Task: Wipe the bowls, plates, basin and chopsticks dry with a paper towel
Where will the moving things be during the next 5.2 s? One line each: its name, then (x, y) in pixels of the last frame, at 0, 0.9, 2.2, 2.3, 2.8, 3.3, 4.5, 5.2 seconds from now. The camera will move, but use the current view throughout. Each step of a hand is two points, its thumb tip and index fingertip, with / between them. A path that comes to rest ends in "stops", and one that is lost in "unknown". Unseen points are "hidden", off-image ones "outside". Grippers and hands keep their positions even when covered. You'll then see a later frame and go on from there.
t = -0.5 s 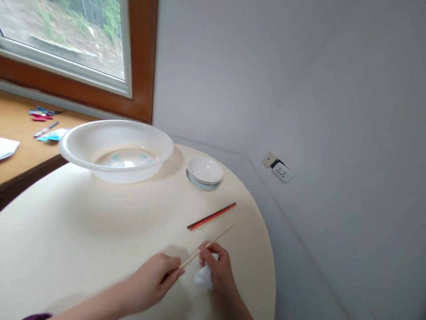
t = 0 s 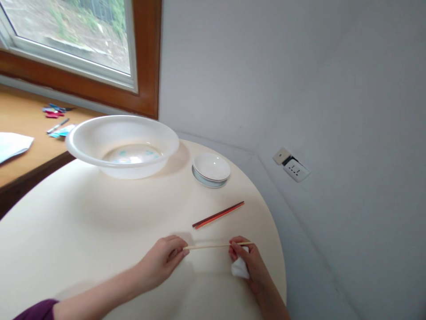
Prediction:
pale wooden chopstick: (218, 246) (214, 240) (223, 222) (223, 222) (223, 220) stops
white paper towel: (240, 268) (247, 247) hidden hidden hidden hidden hidden hidden
right hand: (231, 243)/(229, 245) (239, 233)/(240, 233) (225, 224)/(221, 225) (225, 223)/(221, 224) (225, 222)/(220, 221) (223, 220)/(221, 222) (247, 213)/(241, 206) (227, 226)/(222, 229)

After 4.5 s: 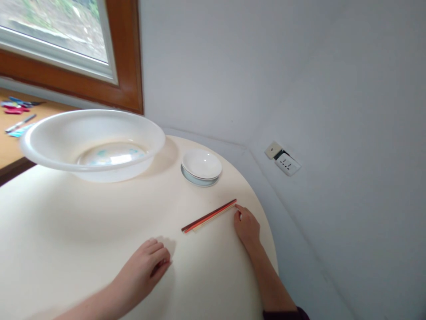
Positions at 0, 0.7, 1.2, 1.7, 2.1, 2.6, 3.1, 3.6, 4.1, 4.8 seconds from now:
white paper towel: hidden hidden hidden (173, 247) (144, 245) (143, 245) (146, 256) (144, 257) (138, 258) (141, 266)
left hand: (169, 256)/(164, 271) (167, 257)/(164, 272) (168, 256)/(164, 271) (168, 248)/(167, 252) (142, 228)/(138, 234) (134, 220)/(131, 220) (131, 226)/(145, 218) (139, 237)/(148, 215) (142, 225)/(150, 217) (143, 231)/(145, 218)
right hand: (239, 211)/(234, 204) (218, 227)/(213, 231) (213, 230)/(206, 231) (166, 241)/(163, 230) (149, 244)/(158, 221) (155, 251)/(148, 239) (149, 244)/(153, 234) (155, 239)/(153, 231) (154, 237)/(151, 235) (154, 237)/(153, 236)

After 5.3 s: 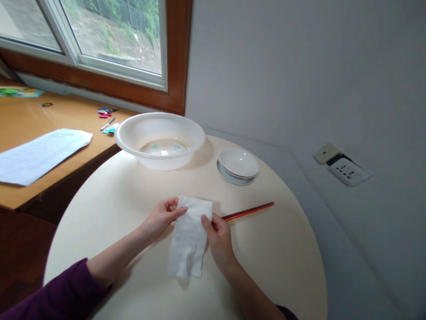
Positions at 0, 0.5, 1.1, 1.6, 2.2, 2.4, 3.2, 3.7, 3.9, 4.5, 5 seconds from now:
white paper towel: (189, 236) (190, 238) (185, 228) (183, 225) (187, 226) (189, 234) (189, 234) (190, 224) stops
left hand: (190, 209)/(184, 211) (190, 210)/(178, 215) (181, 198)/(171, 203) (177, 196)/(170, 199) (186, 217)/(187, 213) (188, 221)/(190, 220) (179, 217)/(181, 220) (185, 214)/(180, 209) (187, 217)/(184, 200) (184, 206)/(180, 214) (179, 204)/(179, 208)
right hand: (201, 215)/(198, 221) (205, 212)/(209, 226) (190, 224)/(190, 227) (186, 234)/(184, 227) (194, 223)/(189, 218) (196, 220)/(191, 217) (202, 228)/(201, 229) (210, 210)/(205, 207) (201, 217)/(196, 212) (194, 224)/(195, 227) (200, 210)/(195, 222)

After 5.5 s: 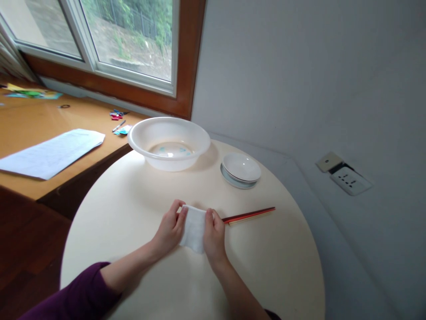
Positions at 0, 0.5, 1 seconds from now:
white paper towel: (194, 228) (233, 257) (267, 253)
left hand: (187, 207)/(186, 212) (186, 207)/(182, 216) (200, 219)/(200, 214)
right hand: (210, 208)/(207, 221) (237, 225)/(244, 239) (272, 230)/(271, 231)

